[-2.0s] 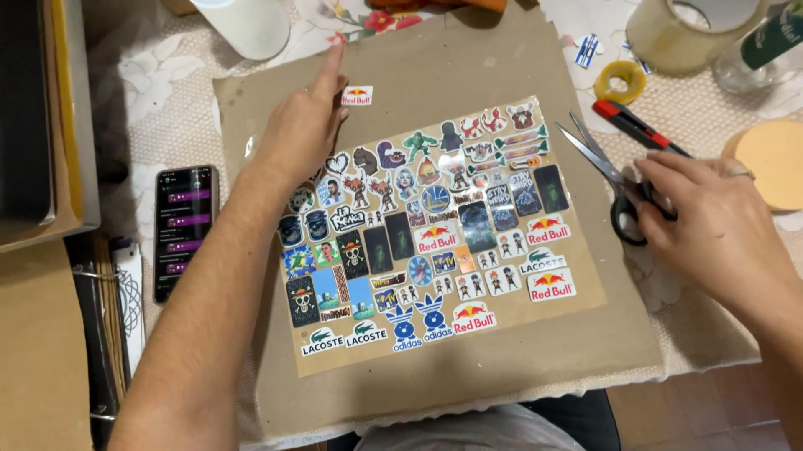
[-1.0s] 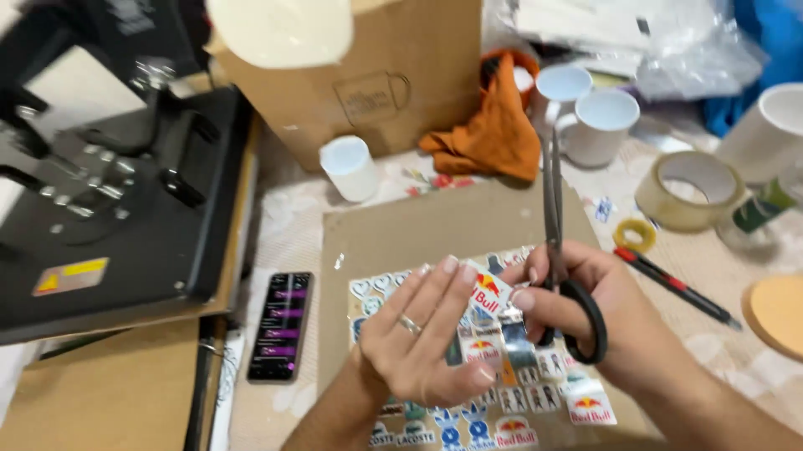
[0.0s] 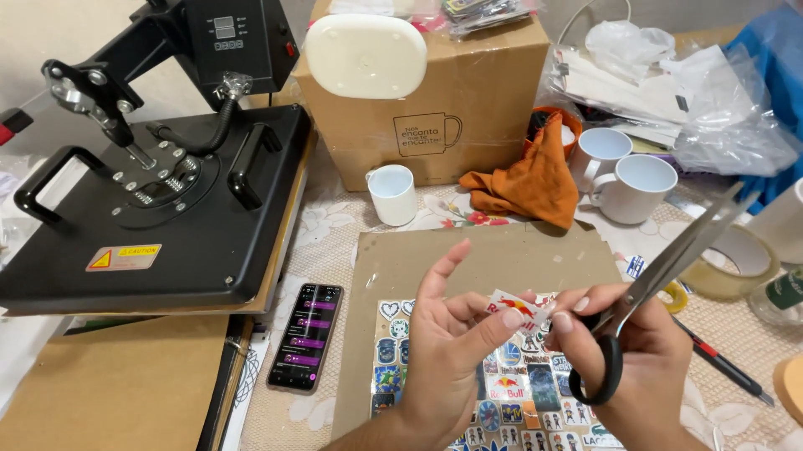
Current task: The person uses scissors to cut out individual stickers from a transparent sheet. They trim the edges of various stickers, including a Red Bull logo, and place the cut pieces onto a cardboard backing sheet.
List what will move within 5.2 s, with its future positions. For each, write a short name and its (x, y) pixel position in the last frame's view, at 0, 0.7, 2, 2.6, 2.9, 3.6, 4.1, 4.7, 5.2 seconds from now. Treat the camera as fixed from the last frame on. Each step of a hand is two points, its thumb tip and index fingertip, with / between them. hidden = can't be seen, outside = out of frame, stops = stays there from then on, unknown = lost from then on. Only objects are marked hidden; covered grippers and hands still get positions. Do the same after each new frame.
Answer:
black-handled scissors: (624, 307) (536, 348) (534, 337) (536, 333) (538, 333) (537, 331) (527, 332) (524, 331) (519, 329)
loose Red Bull sticker: (516, 309) (517, 320) (519, 307) (520, 309) (521, 310) (516, 307) (503, 295) (499, 288) (497, 284)
left hand: (518, 316)/(467, 246) (510, 320)/(469, 269) (507, 305)/(471, 280) (512, 308)/(473, 277) (513, 310)/(473, 278) (510, 306)/(476, 263) (496, 295)/(463, 242) (491, 288)/(457, 238) (490, 284)/(457, 237)
right hand: (552, 328)/(577, 322) (494, 358)/(518, 369) (493, 345)/(509, 352) (498, 342)/(518, 357) (502, 343)/(514, 348) (496, 346)/(521, 354) (489, 349)/(511, 357) (489, 355)/(509, 364) (488, 355)/(508, 365)

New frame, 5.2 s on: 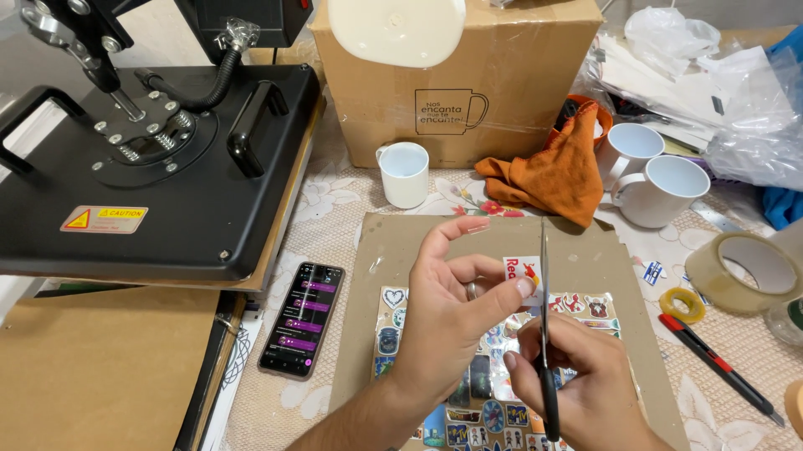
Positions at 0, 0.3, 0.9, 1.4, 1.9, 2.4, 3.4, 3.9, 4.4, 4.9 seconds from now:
loose Red Bull sticker: (524, 281) (534, 302) (536, 310) (533, 296) (541, 308) (545, 310) (525, 287) (527, 291) (542, 308) (544, 311)
left hand: (528, 283)/(488, 227) (540, 305)/(506, 236) (543, 310)/(515, 237) (538, 301)/(510, 234) (537, 294)/(493, 238) (543, 299)/(496, 244) (528, 284)/(481, 232) (529, 283)/(482, 234) (541, 298)/(496, 247) (544, 299)/(500, 251)
right hand: (508, 356)/(530, 368) (519, 358)/(543, 365) (519, 354)/(536, 363) (519, 349)/(545, 365) (518, 352)/(535, 361) (518, 349)/(526, 346) (515, 356)/(540, 368) (513, 361)/(536, 367) (518, 353)/(523, 342) (518, 351)/(517, 320)

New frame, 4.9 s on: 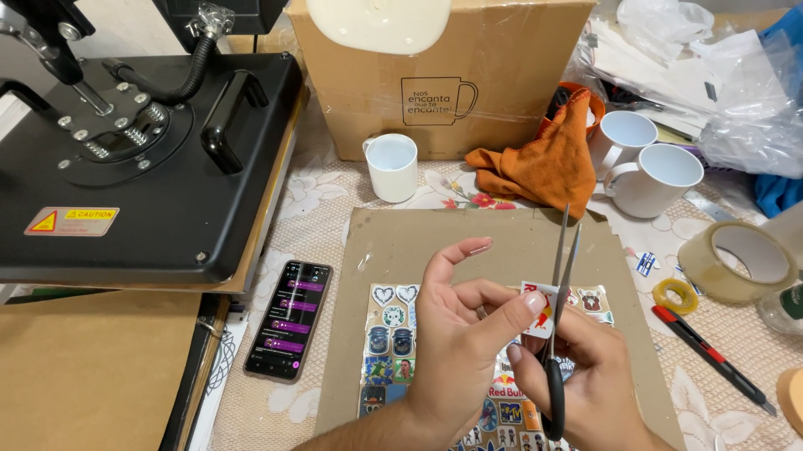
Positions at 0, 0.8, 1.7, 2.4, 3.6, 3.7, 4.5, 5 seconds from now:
black-handled scissors: (552, 328) (544, 328) (537, 329) (551, 330) (549, 329) (548, 329) (615, 304) (555, 336)
loose Red Bull sticker: (537, 309) (513, 286) (502, 282) (517, 297) (512, 276) (512, 276) (544, 306) (535, 320)
left hand: (537, 298)/(491, 247) (523, 283)/(474, 232) (517, 279)/(469, 228) (534, 295)/(492, 234) (527, 286)/(481, 226) (525, 284)/(480, 225) (554, 309)/(510, 238) (537, 302)/(486, 224)
right hand: (511, 350)/(510, 318) (508, 355)/(531, 368) (506, 360)/(526, 372) (517, 358)/(538, 366) (520, 362)/(544, 372) (518, 362)/(542, 373) (553, 329)/(577, 330) (512, 363)/(532, 369)

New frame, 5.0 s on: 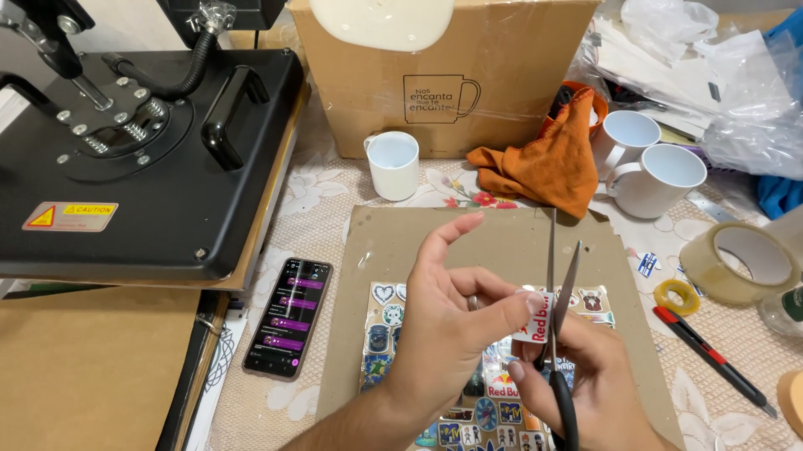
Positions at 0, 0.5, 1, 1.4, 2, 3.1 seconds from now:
loose Red Bull sticker: (533, 317) (536, 321) (535, 319) (534, 316) (526, 290) (525, 284)
left hand: (536, 299)/(485, 220) (539, 302)/(489, 225) (535, 301)/(489, 225) (534, 299)/(491, 222) (529, 289)/(478, 216) (520, 277)/(472, 209)
right hand: (510, 360)/(530, 367) (516, 358)/(508, 331) (514, 357)/(515, 350) (519, 356)/(516, 347) (521, 362)/(538, 370) (522, 361)/(539, 372)

